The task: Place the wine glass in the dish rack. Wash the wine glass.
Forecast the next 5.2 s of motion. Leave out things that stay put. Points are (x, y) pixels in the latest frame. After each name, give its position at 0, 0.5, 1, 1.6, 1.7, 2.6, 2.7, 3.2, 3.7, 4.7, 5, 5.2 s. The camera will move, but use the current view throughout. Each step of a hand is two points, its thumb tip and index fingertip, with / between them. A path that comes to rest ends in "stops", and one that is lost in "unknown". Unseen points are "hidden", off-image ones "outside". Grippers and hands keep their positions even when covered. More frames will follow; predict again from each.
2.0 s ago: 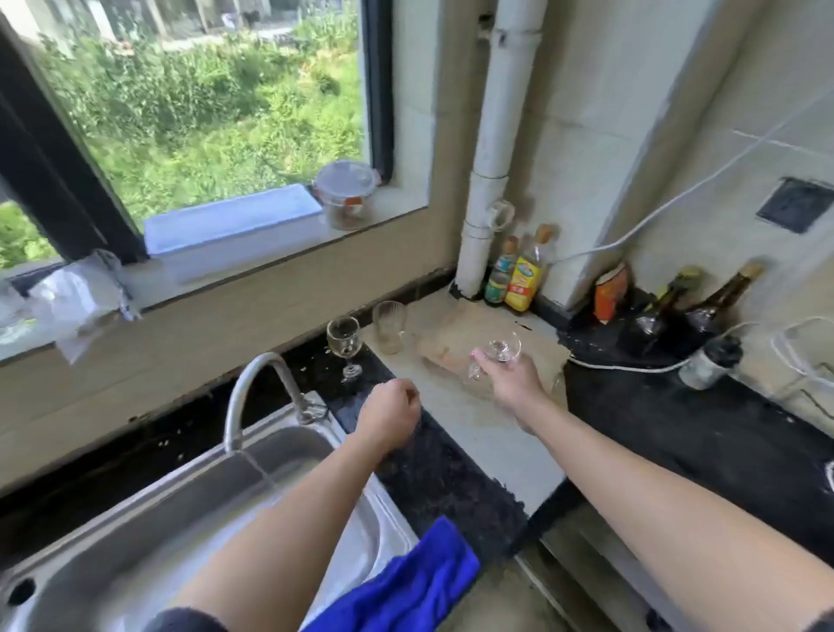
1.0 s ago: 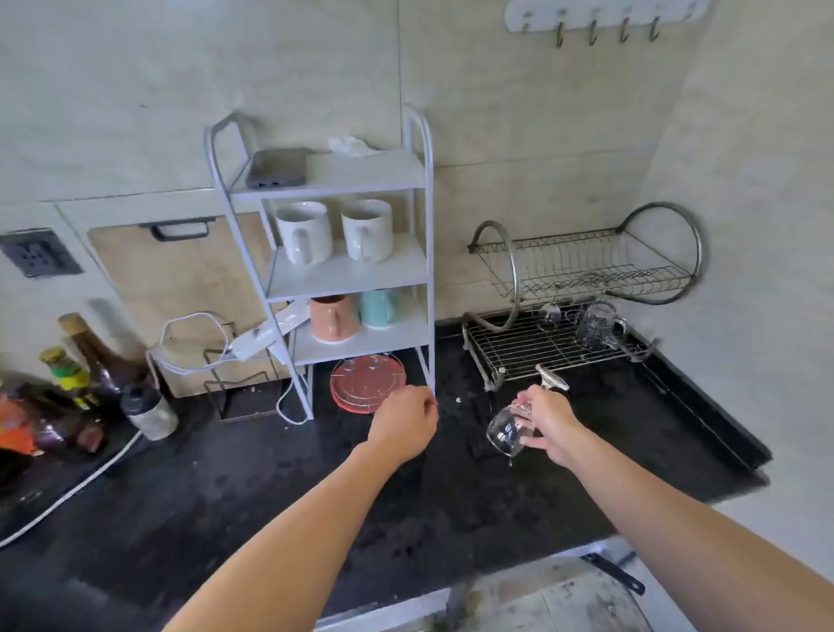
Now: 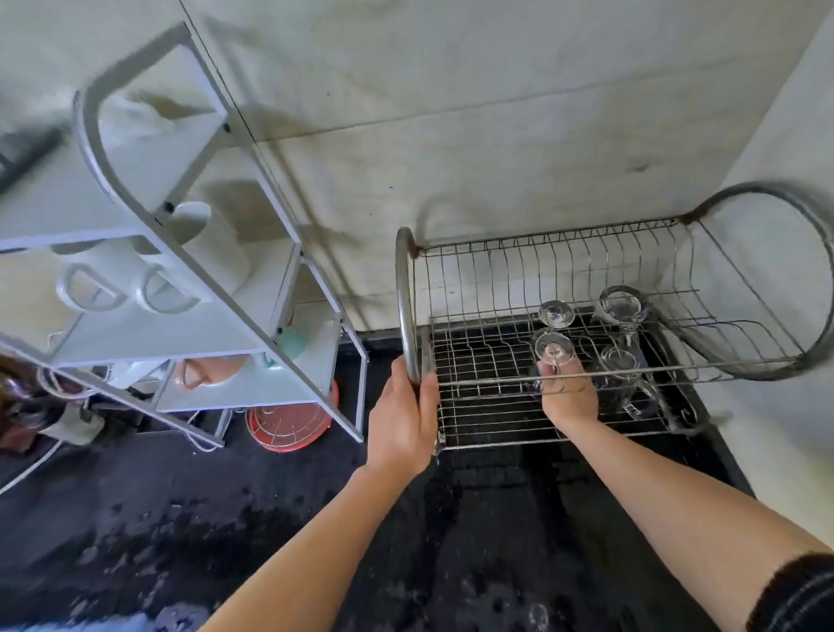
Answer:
clear wine glass: (551, 361) (549, 366) (547, 442) hidden hidden hidden hidden hidden hidden hidden hidden hidden
left hand: (430, 372)/(421, 357) (430, 378)/(421, 369) (151, 580)/(163, 556) outside outside outside outside outside outside outside outside outside
right hand: (542, 373)/(547, 373) (536, 391)/(564, 380) (341, 521)/(349, 503) outside outside outside outside outside outside outside outside outside

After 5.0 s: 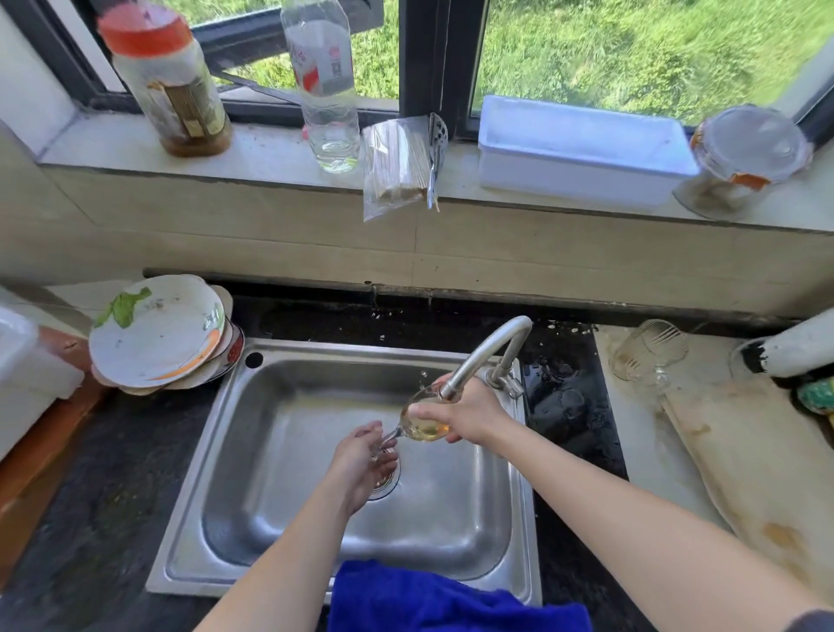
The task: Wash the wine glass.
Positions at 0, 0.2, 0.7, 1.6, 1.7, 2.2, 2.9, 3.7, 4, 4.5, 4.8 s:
clear wine glass: (414, 424) (411, 422) (418, 416) (418, 420) (414, 426) (415, 414) (434, 405) (423, 398) (417, 400) (398, 406) (408, 396)
left hand: (382, 433)/(384, 431) (385, 436)/(389, 446) (379, 427)/(380, 424) (381, 437)/(383, 458) (381, 434)/(386, 445) (383, 393)/(371, 393) (397, 410)/(400, 406) (395, 374)/(398, 377) (395, 380)/(398, 387) (385, 396)/(377, 401) (380, 387)/(382, 390)
right hand: (409, 408)/(430, 390) (413, 429)/(417, 379) (412, 411)/(432, 384) (416, 422)/(421, 378) (411, 420)/(426, 388) (439, 391)/(427, 402) (435, 411)/(455, 398) (427, 419)/(416, 402) (423, 421)/(413, 412) (423, 430)/(409, 421) (393, 419)/(397, 425)

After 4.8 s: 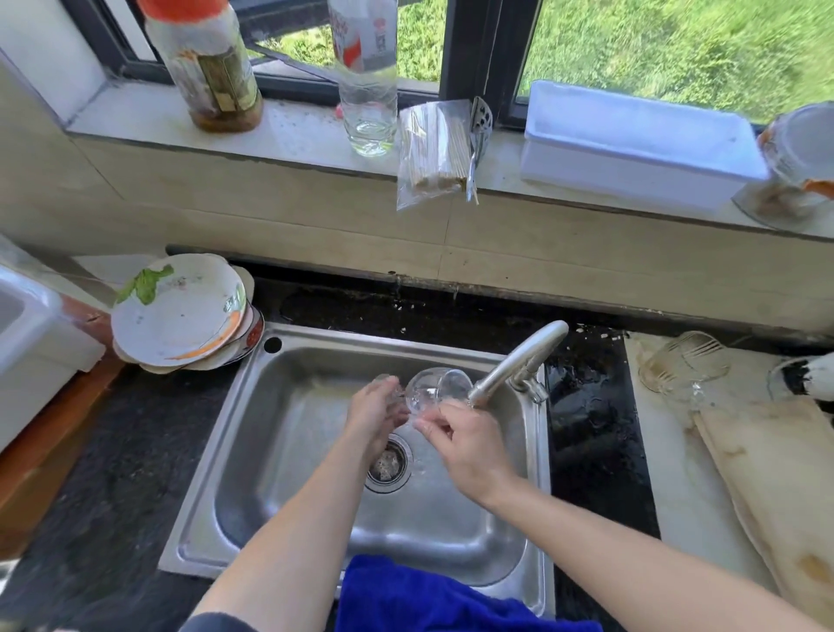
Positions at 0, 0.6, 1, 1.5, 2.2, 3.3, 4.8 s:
clear wine glass: (429, 394) (430, 407) (449, 394) (429, 421) (445, 400) (446, 403) (443, 396)
left hand: (400, 383)/(402, 386) (411, 397)/(404, 403) (414, 386)/(418, 398) (408, 412)/(408, 412) (413, 399)/(414, 401) (405, 417)/(400, 428) (389, 412)/(390, 424)
right hand: (416, 419)/(419, 426) (454, 449)/(436, 430) (442, 416)/(444, 418) (464, 444)/(464, 447) (433, 421)/(436, 427) (465, 387)/(470, 390) (477, 354)/(459, 365)

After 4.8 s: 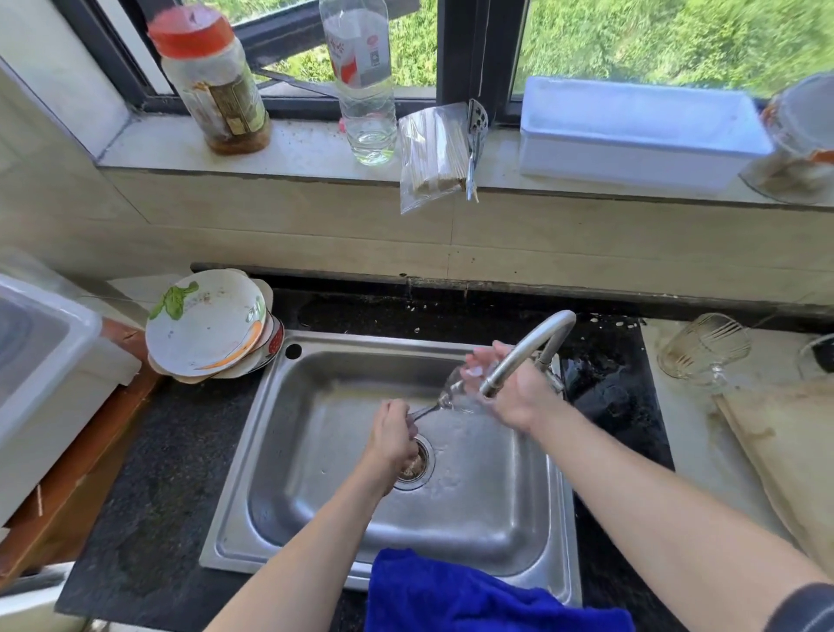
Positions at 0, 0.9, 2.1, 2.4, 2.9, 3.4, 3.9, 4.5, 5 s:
clear wine glass: (456, 391) (460, 399) (511, 406) (517, 398) (526, 421) (534, 437) (517, 446) (499, 421) (475, 416)
left hand: (405, 408)/(406, 419) (417, 419)/(413, 425) (479, 381)/(470, 376) (477, 379)/(475, 372) (462, 367)/(486, 388) (485, 399)/(494, 410) (517, 393)/(522, 385) (479, 361)/(495, 373) (393, 393)/(402, 392)
right hand: (487, 349)/(470, 359) (443, 408)/(468, 362) (506, 433)/(522, 380) (512, 421)/(533, 375) (539, 399)/(531, 417) (539, 466)/(531, 405) (520, 443)/(502, 469) (487, 454)/(486, 413) (442, 382)/(454, 405)

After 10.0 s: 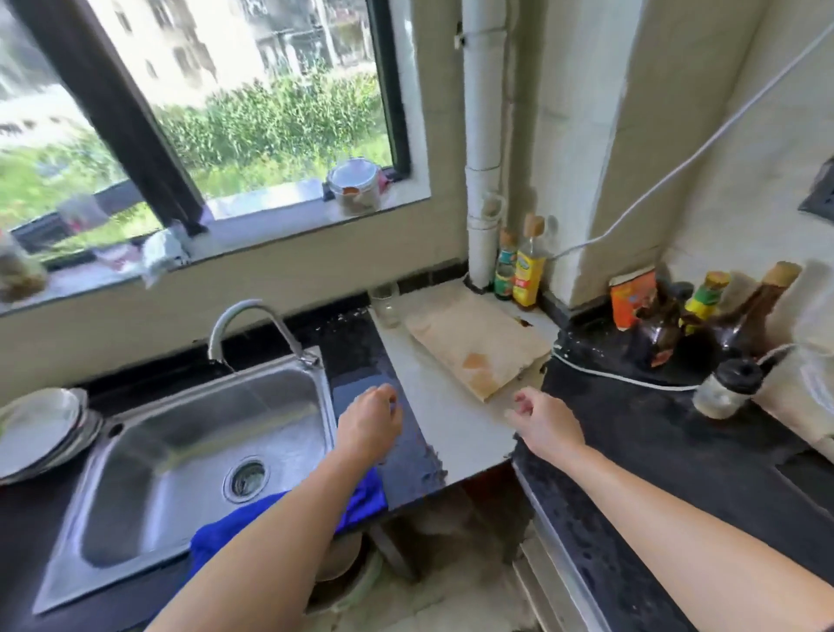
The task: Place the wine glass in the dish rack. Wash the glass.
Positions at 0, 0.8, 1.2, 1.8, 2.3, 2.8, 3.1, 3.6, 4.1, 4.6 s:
ribbed glass mug: (386, 304) (386, 304) (382, 300) (264, 390) (236, 401) (231, 394) (232, 384) (237, 389) (219, 398) (231, 380)
left hand: (396, 401)/(391, 409) (305, 385)/(307, 390) (302, 402)/(305, 406) (242, 408)/(254, 413) (228, 401)/(237, 409) (216, 386)/(234, 395) (222, 376)/(243, 389) (223, 374)/(236, 383) (213, 381)/(220, 394) (205, 388)/(218, 389)
right hand: (505, 408)/(512, 398) (381, 305)/(393, 311) (387, 298)/(391, 310) (282, 381)/(278, 385) (244, 387)/(249, 386) (229, 369)/(233, 376) (245, 360)/(242, 358) (244, 396)/(226, 388) (248, 406)/(221, 407) (229, 393)/(231, 389)

